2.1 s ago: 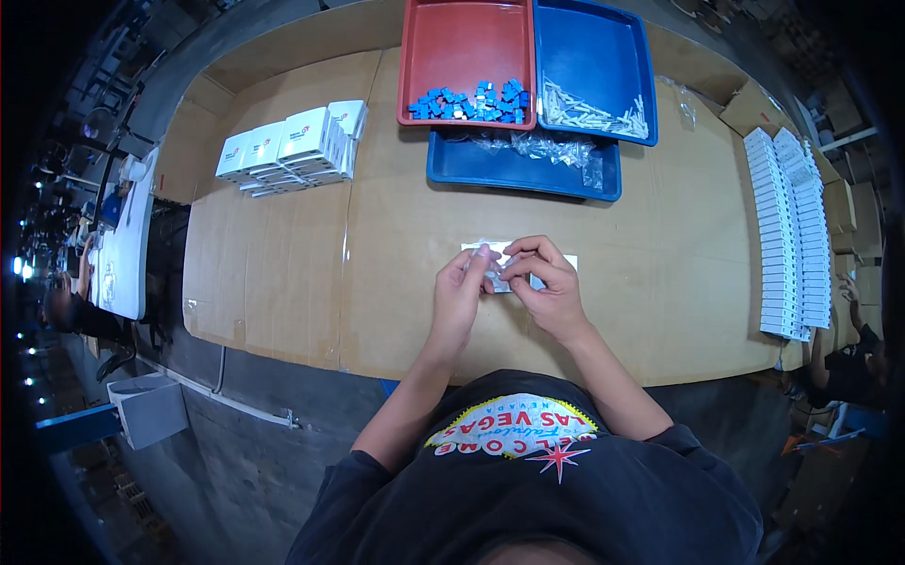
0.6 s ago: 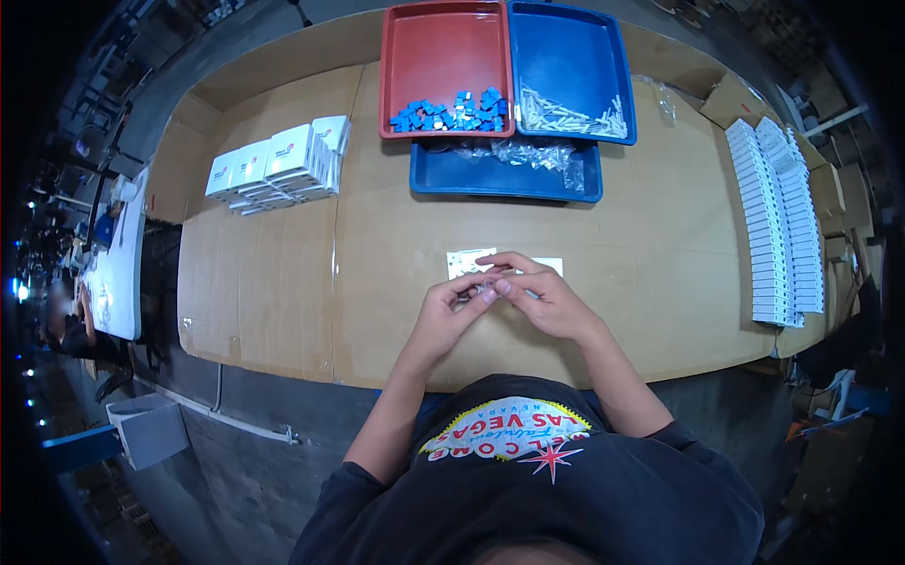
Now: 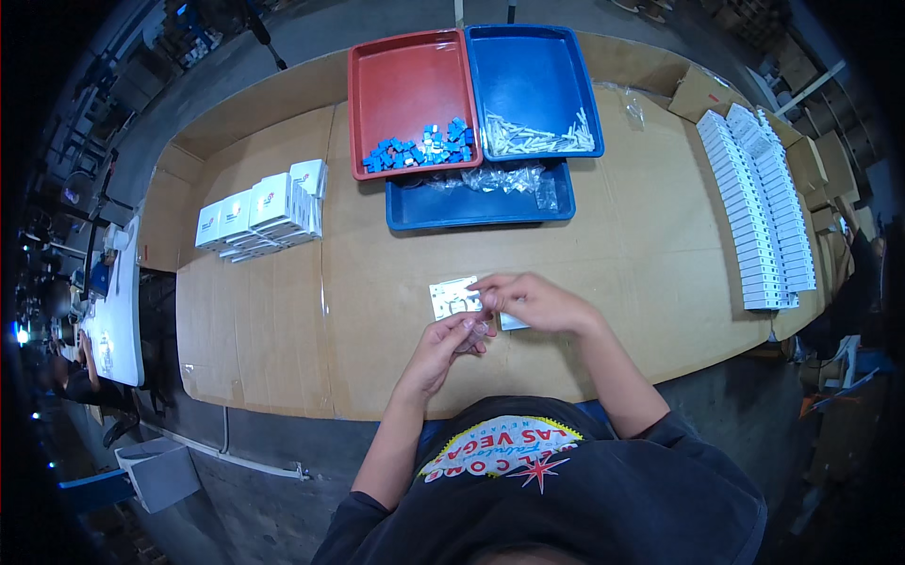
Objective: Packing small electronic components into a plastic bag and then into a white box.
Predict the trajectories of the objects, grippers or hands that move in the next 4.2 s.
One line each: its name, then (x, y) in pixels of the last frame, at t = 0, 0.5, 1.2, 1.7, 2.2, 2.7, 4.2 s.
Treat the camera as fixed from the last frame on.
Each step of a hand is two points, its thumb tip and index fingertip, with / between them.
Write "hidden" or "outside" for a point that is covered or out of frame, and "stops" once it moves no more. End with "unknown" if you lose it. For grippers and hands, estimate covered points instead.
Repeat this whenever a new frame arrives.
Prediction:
small clear plastic bag: (478, 329) (467, 348) (468, 344) (465, 342) (461, 340) (459, 322) (477, 336)
small white plastic plug: hidden hidden hidden hidden (571, 134) (529, 231) hidden
left hand: (470, 322)/(488, 320) (460, 323)/(487, 331) (459, 327)/(484, 332) (457, 324)/(482, 329) (452, 324)/(476, 322) (442, 306)/(473, 301) (462, 313)/(488, 314)
right hand: (489, 299)/(483, 311) (565, 141)/(558, 141) (557, 141)/(552, 136) (558, 137)/(560, 133) (566, 118)/(567, 116) (534, 229)/(529, 226) (469, 316)/(469, 330)

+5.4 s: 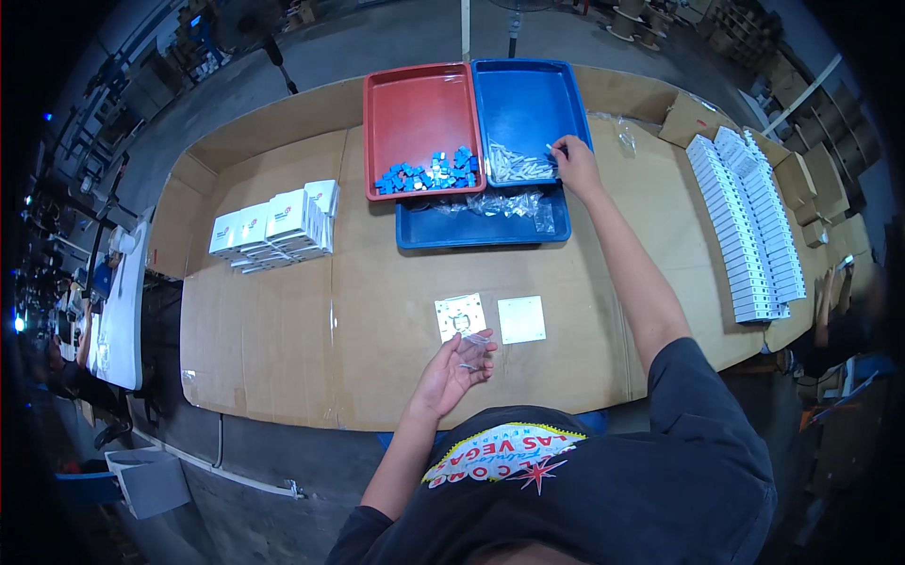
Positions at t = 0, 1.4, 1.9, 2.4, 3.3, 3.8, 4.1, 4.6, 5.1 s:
small white plastic plug: (550, 148) (483, 343) hidden hidden hidden hidden hidden hidden hidden
right hand: (552, 151)/(556, 149) (494, 339)/(485, 335) (481, 336)/(471, 344) (476, 330)/(469, 340) (473, 326)/(469, 336) (522, 183)/(518, 181) (510, 162)/(510, 162) (504, 162)/(507, 158) (501, 163)/(502, 162)

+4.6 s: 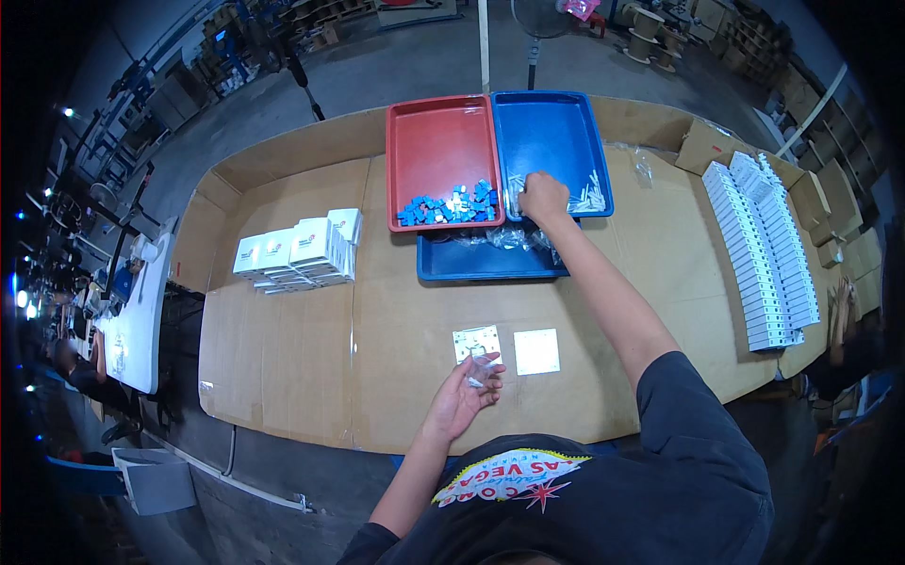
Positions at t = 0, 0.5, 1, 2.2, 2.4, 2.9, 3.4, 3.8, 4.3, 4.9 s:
small white plastic plug: hidden hidden hidden (558, 237) (523, 319) (500, 355) (495, 361) hidden hidden hidden
right hand: (527, 194)/(530, 189) (525, 194)/(526, 193) (520, 195)/(528, 189) (563, 244)/(563, 239) (528, 317)/(527, 311) (509, 353)/(506, 347) (502, 363)/(496, 365) (491, 360)/(489, 365) (500, 339)/(499, 349) (588, 201)/(589, 200)

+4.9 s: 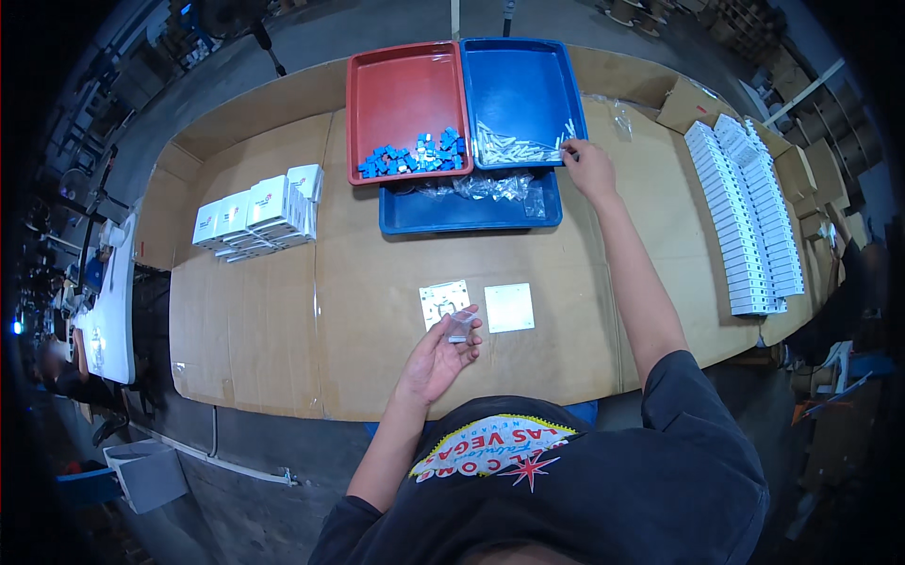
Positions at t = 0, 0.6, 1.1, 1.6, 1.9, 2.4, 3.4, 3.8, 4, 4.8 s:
small white plastic plug: hidden hidden (562, 146) (561, 150) (547, 192) (539, 214) (470, 312) hidden hidden hidden
right hand: (564, 151)/(566, 150) (560, 153)/(559, 148) (561, 148)/(560, 141) (569, 161)/(555, 149) (559, 199)/(542, 191) (549, 218)/(537, 216) (480, 310)/(477, 303) (476, 321)/(470, 315) (468, 329)/(461, 330) (471, 303)/(461, 308)

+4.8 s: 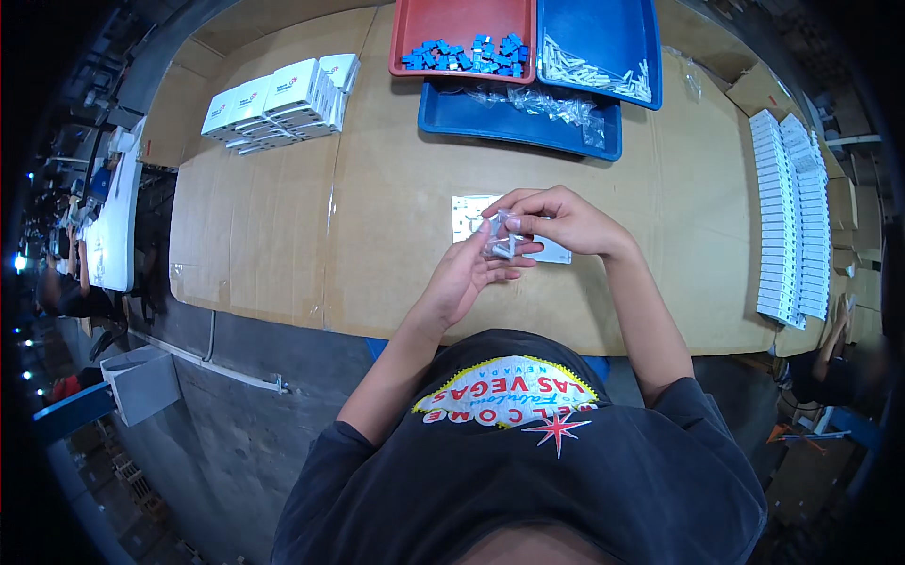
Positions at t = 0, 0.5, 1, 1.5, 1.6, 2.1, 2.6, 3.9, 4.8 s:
small clear plastic bag: (501, 237) (498, 242) (496, 250) (494, 249) (491, 250) (500, 246) (487, 222) (486, 240) (490, 230)
small white plastic plug: hidden hidden hidden hidden hidden (628, 76) (572, 129) (486, 225) hidden
left hand: (482, 224)/(518, 231) (483, 226)/(512, 227) (485, 233)/(509, 234) (474, 227)/(510, 231) (473, 228)/(509, 232) (495, 239)/(514, 234) (465, 207)/(501, 207) (470, 217)/(500, 225) (478, 219)/(483, 214)
right hand: (512, 221)/(498, 225) (504, 234)/(492, 236) (496, 234)/(487, 238) (597, 97)/(594, 91) (615, 84)/(611, 78) (625, 66)/(625, 62) (594, 129)/(585, 125) (504, 231)/(501, 228) (500, 222)/(499, 205)

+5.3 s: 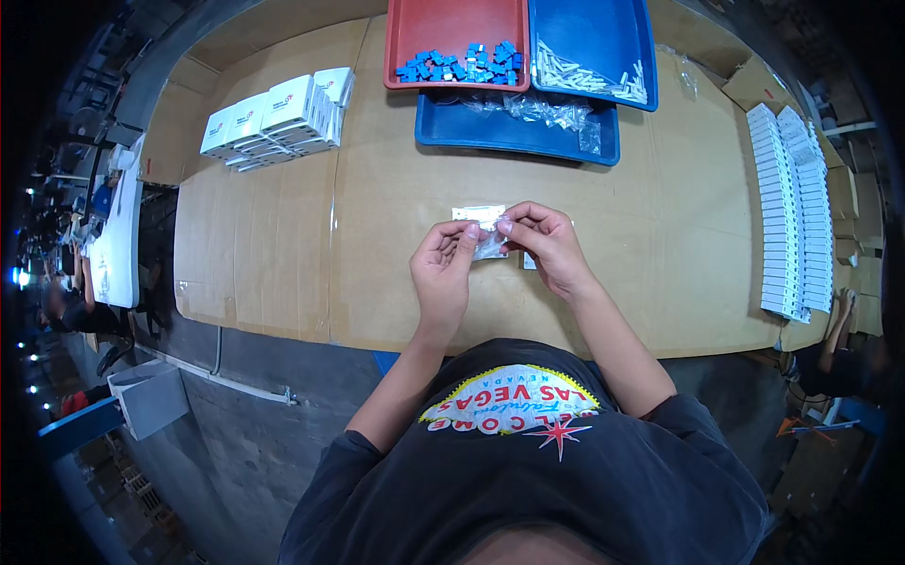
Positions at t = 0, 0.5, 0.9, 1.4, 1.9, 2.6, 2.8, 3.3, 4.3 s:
right hand: (504, 226)/(500, 223) (509, 222)/(504, 219) (508, 222)/(503, 219) (505, 221)/(501, 221) (495, 229)/(492, 221) (492, 233)/(490, 225) (494, 230)/(492, 224) (497, 234)/(495, 232) (519, 239)/(514, 235)

